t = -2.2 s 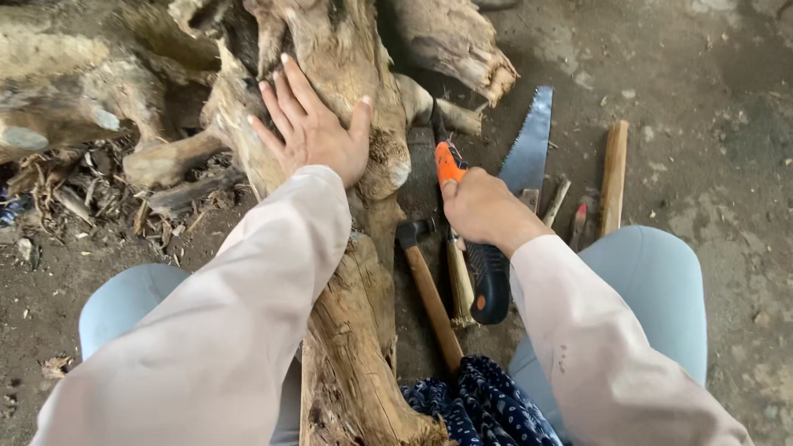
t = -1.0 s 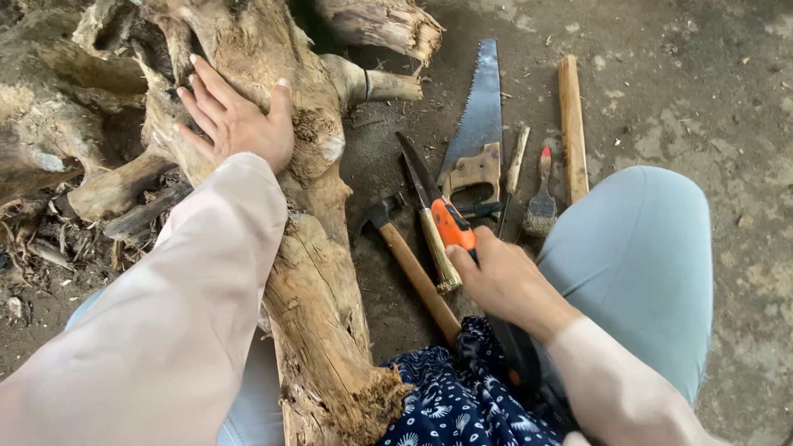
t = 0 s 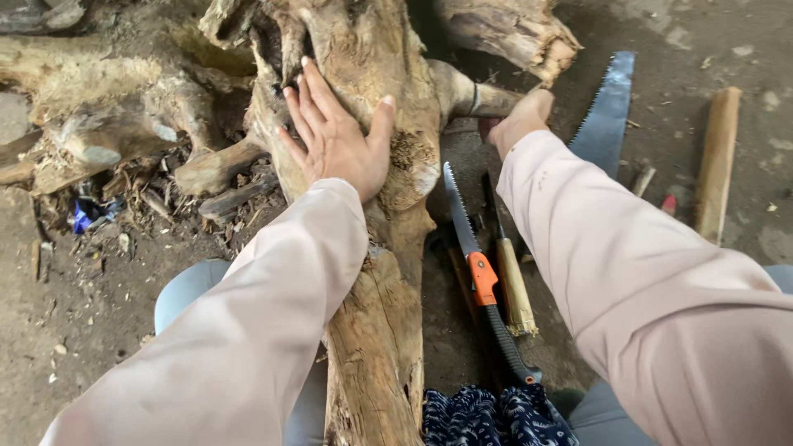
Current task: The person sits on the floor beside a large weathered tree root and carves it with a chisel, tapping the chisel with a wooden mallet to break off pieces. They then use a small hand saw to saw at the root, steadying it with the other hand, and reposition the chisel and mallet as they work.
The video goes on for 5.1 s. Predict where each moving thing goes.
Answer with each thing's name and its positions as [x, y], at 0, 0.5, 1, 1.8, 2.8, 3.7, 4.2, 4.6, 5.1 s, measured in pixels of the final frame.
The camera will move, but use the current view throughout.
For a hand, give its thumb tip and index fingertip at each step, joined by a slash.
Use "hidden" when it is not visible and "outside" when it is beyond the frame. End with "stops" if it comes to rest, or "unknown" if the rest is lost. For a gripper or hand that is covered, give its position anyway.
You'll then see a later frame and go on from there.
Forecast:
orange and black folding saw: [483, 285] [483, 285] [483, 285] [488, 306] [487, 251] [478, 219] [521, 360] [544, 319] [494, 284]
left hand: [389, 101]/[298, 61] [389, 104]/[299, 63] [386, 102]/[299, 60] [378, 81]/[305, 57] [382, 87]/[297, 51] stops
right hand: [542, 86]/[516, 92] [558, 75]/[532, 103] [549, 149]/[537, 167] [481, 311]/[508, 295] [479, 229]/[467, 244] [475, 208]/[468, 229] [496, 341]/[511, 328] [505, 306]/[509, 308] [486, 263]/[477, 276]

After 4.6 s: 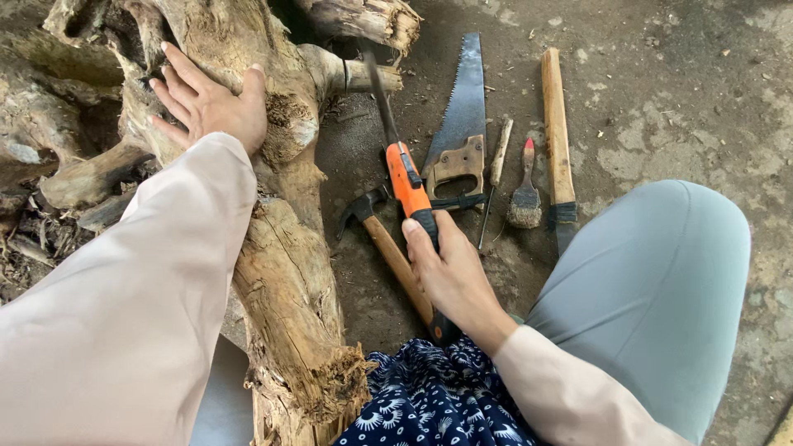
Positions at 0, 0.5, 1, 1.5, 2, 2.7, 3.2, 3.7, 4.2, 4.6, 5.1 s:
orange and black folding saw: [415, 198] [382, 197] [374, 201] [364, 144] [374, 144] [368, 119] [373, 130] [387, 168] [381, 155] [380, 151] [379, 141]
right hand: [406, 230]/[414, 237] [386, 203]/[385, 222] [376, 213]/[377, 231] [362, 163]/[358, 190] [369, 137]/[371, 173] [369, 124]/[370, 161] [374, 133]/[377, 173] [382, 148]/[386, 184] [379, 143]/[384, 179] [380, 138]/[385, 175] [381, 130]/[384, 165]

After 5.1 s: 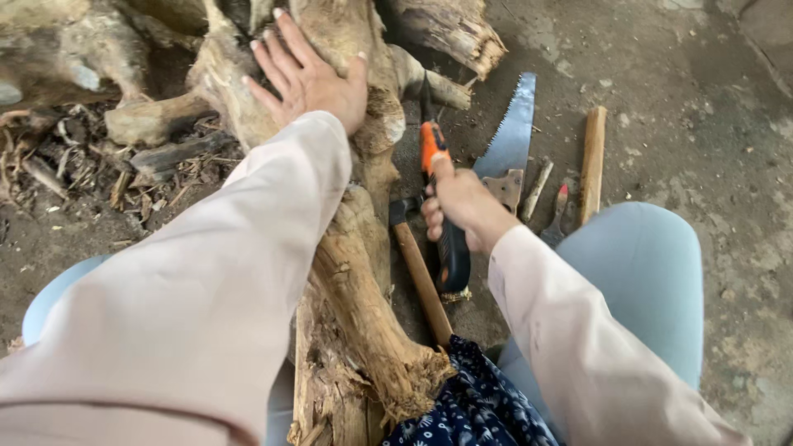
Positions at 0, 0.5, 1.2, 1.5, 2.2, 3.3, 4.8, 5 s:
orange and black folding saw: [437, 161] [435, 123] [435, 111] [436, 136] [437, 121] [439, 134] [444, 156] [436, 112]
left hand: [360, 60]/[275, 13] [366, 61]/[284, 13] [452, 136]/[466, 168] [456, 160]/[468, 216] [474, 158]/[473, 206] [473, 185]/[472, 229] [475, 181]/[488, 226] [467, 138]/[483, 191]
right hand: [442, 152]/[436, 185] [446, 96]/[435, 113] [430, 94]/[429, 125] [433, 116]/[428, 146] [437, 122]/[438, 153] [441, 137]/[442, 175] [437, 135]/[441, 168] [439, 121]/[437, 146]

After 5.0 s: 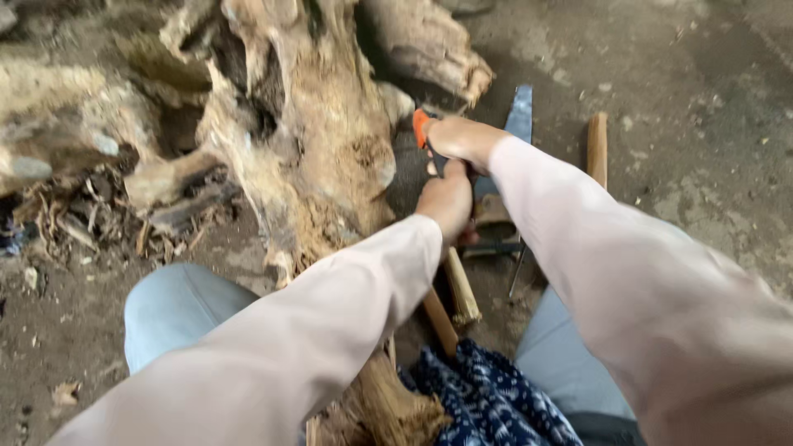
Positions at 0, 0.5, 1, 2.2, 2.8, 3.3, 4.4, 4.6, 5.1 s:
orange and black folding saw: [429, 139] [428, 134] [431, 145] [429, 139] [438, 172] [438, 187] [426, 138] [422, 137] [435, 150]
left hand: [459, 163]/[482, 212] [453, 159]/[470, 206] [467, 182]/[482, 221] [459, 185]/[474, 221] [466, 206]/[480, 255] [474, 215]/[491, 255] [452, 176]/[464, 210] [452, 175]/[468, 199] [482, 200]/[486, 226]
right hand: [434, 145]/[435, 169] [432, 138]/[432, 164] [435, 151]/[437, 177] [429, 146]/[433, 164] [437, 160]/[443, 186] [439, 166]/[449, 184] [431, 146]/[427, 162] [426, 134]/[423, 157] [431, 171]/[432, 185]

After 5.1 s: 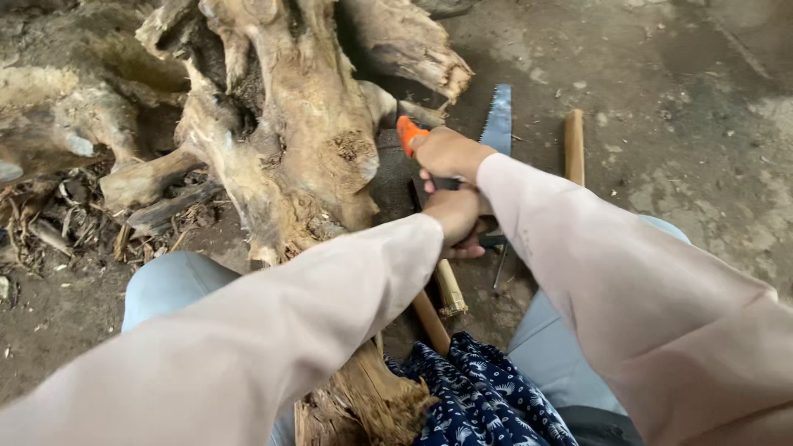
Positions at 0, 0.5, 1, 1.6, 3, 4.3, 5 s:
orange and black folding saw: [418, 146] [412, 133] [418, 148] [418, 161] [421, 155] [415, 168] [419, 167]
left hand: [465, 194]/[470, 219] [476, 166]/[483, 196] [470, 188]/[476, 214] [466, 220]/[461, 238] [497, 212]/[488, 219] [486, 241]/[450, 217] [362, 125]/[301, 76]
right hand: [414, 167]/[416, 181] [418, 168]/[430, 172] [417, 164]/[425, 177] [413, 171]/[426, 187] [422, 162]/[425, 179] [408, 167]/[420, 170] [415, 158]/[412, 185]

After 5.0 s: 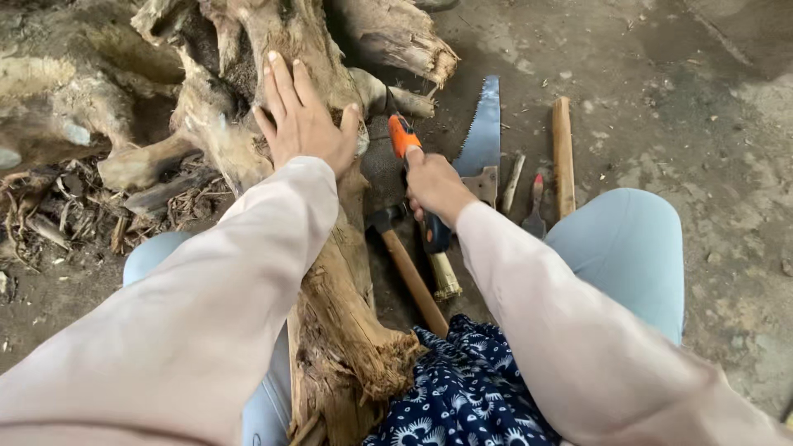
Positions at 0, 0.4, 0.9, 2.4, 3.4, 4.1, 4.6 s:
orange and black folding saw: [410, 154] [406, 132] [399, 129] [406, 123] [405, 116] [398, 112] [424, 93]
left hand: [353, 111]/[293, 63] [352, 102]/[273, 57] [355, 103]/[265, 59] [353, 101]/[270, 59] [387, 125]/[345, 97] [457, 166]/[437, 172] [519, 113]/[504, 132]
right hand: [406, 145]/[404, 172] [405, 136]/[406, 172] [400, 136]/[403, 172] [404, 128]/[406, 163] [402, 124]/[398, 143] [411, 144]/[417, 141] [422, 107]/[432, 125]

